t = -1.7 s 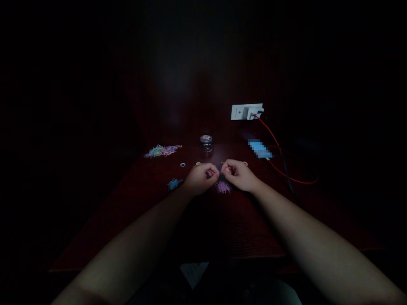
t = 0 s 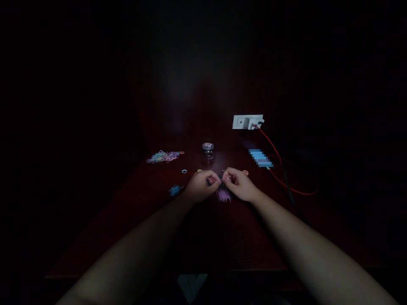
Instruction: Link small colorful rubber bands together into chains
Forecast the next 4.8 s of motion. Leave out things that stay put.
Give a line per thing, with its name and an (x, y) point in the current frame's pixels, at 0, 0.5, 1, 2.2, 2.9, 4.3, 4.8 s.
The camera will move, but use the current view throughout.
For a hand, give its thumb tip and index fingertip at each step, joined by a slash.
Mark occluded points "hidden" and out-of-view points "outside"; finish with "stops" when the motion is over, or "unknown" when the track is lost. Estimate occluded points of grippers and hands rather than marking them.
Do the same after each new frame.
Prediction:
left hand: (220, 182)/(219, 183) (220, 182)/(219, 184) (216, 177)/(216, 181) (216, 179)/(218, 182) (218, 188)/(222, 188) (170, 168)/(168, 164) (167, 168)/(164, 166)

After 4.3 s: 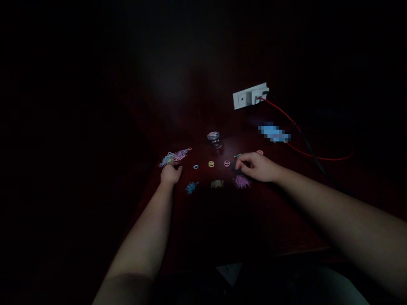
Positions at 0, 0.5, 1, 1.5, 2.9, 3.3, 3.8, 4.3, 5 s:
small purple rubber band: hidden hidden hidden (222, 152) (234, 163) (234, 163) (234, 164) (235, 165) (236, 166)
left hand: (182, 166)/(179, 163) (179, 167)/(176, 166) (178, 167)/(178, 168) (217, 152)/(218, 154) (231, 166)/(233, 164) (231, 165)/(233, 164) (231, 166)/(233, 164) (233, 167)/(234, 165) (235, 170)/(234, 171)

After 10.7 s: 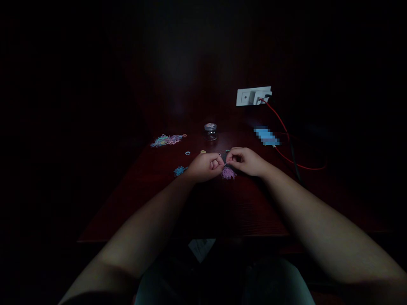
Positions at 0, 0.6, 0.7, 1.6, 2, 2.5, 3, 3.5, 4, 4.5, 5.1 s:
small pinkish-purple rubber band: hidden hidden hidden hidden hidden hidden hidden (171, 142) (198, 141) (226, 149) (224, 153)
left hand: (221, 168)/(222, 169) (220, 163)/(221, 165) (220, 163)/(221, 165) (221, 163)/(221, 164) (220, 162)/(221, 164) (184, 148)/(181, 146) (182, 147)/(175, 144) (173, 144)/(173, 144) (196, 143)/(194, 142) (224, 152)/(220, 145) (221, 154)/(222, 148)
right hand: (228, 163)/(227, 164) (229, 165)/(228, 166) (230, 165)/(227, 167) (231, 161)/(226, 164) (231, 159)/(226, 162) (230, 159)/(225, 162) (229, 159)/(225, 162) (229, 159)/(226, 161) (227, 158)/(222, 156) (229, 151)/(226, 152) (228, 153)/(226, 154)

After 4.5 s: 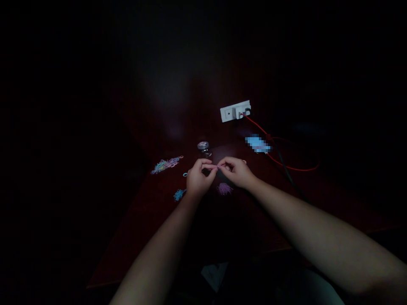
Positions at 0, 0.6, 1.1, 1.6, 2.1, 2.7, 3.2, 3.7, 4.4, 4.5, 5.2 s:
left hand: (217, 169)/(211, 164) (214, 172)/(213, 166) (214, 173)/(214, 167) (214, 172)/(214, 166) (213, 172)/(214, 166) (214, 172)/(214, 167) (214, 172)/(215, 167) (214, 171)/(213, 170) (214, 172)/(213, 168) (214, 173)/(214, 166) (214, 172)/(215, 172)

